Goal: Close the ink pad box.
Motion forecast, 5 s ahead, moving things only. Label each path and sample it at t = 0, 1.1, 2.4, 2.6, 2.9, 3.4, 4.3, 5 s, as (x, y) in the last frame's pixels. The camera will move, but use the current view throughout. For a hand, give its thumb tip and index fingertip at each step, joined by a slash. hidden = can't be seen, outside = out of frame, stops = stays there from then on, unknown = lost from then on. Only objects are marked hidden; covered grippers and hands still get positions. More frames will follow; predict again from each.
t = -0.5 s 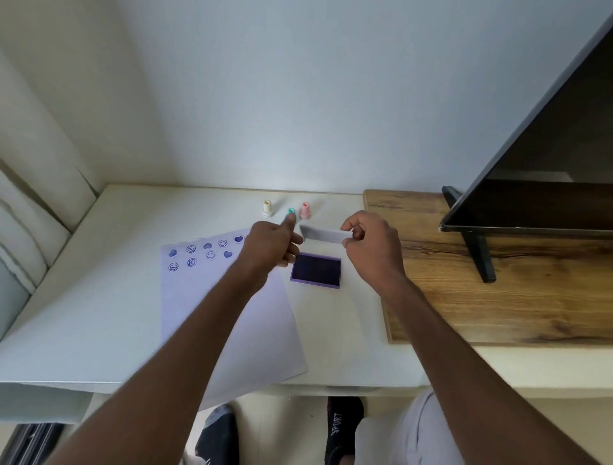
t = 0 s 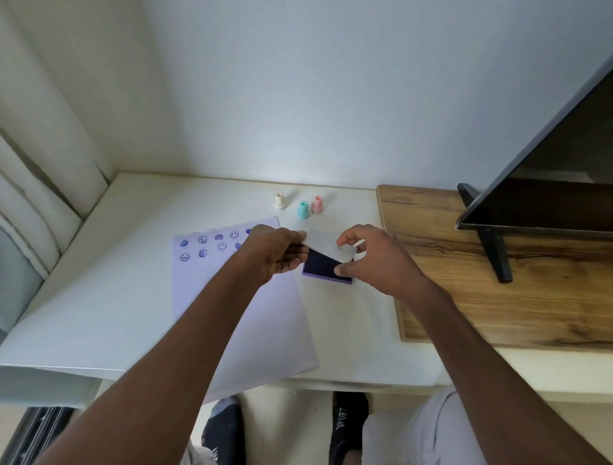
translucent white ink pad lid: (329, 246) (330, 265) (335, 268) (334, 268) (334, 267) (336, 264) (332, 265) (345, 244)
purple ink pad base: (327, 268) (327, 268) (340, 271) (339, 271) (339, 271) (342, 278) (337, 280) (341, 261)
stamped sheet of paper: (246, 309) (246, 309) (246, 309) (246, 309) (246, 309) (246, 309) (246, 309) (266, 302)
left hand: (304, 237)/(302, 246) (315, 258)/(307, 251) (320, 270)/(309, 256) (321, 268)/(308, 257) (318, 265)/(308, 257) (329, 288)/(309, 247) (321, 290)/(310, 256) (273, 292)/(277, 257)
right hand: (334, 270)/(338, 243) (350, 283)/(343, 248) (350, 258)/(353, 252) (349, 259)/(352, 255) (351, 260)/(354, 257) (355, 269)/(355, 256) (338, 275)/(335, 249) (353, 261)/(357, 239)

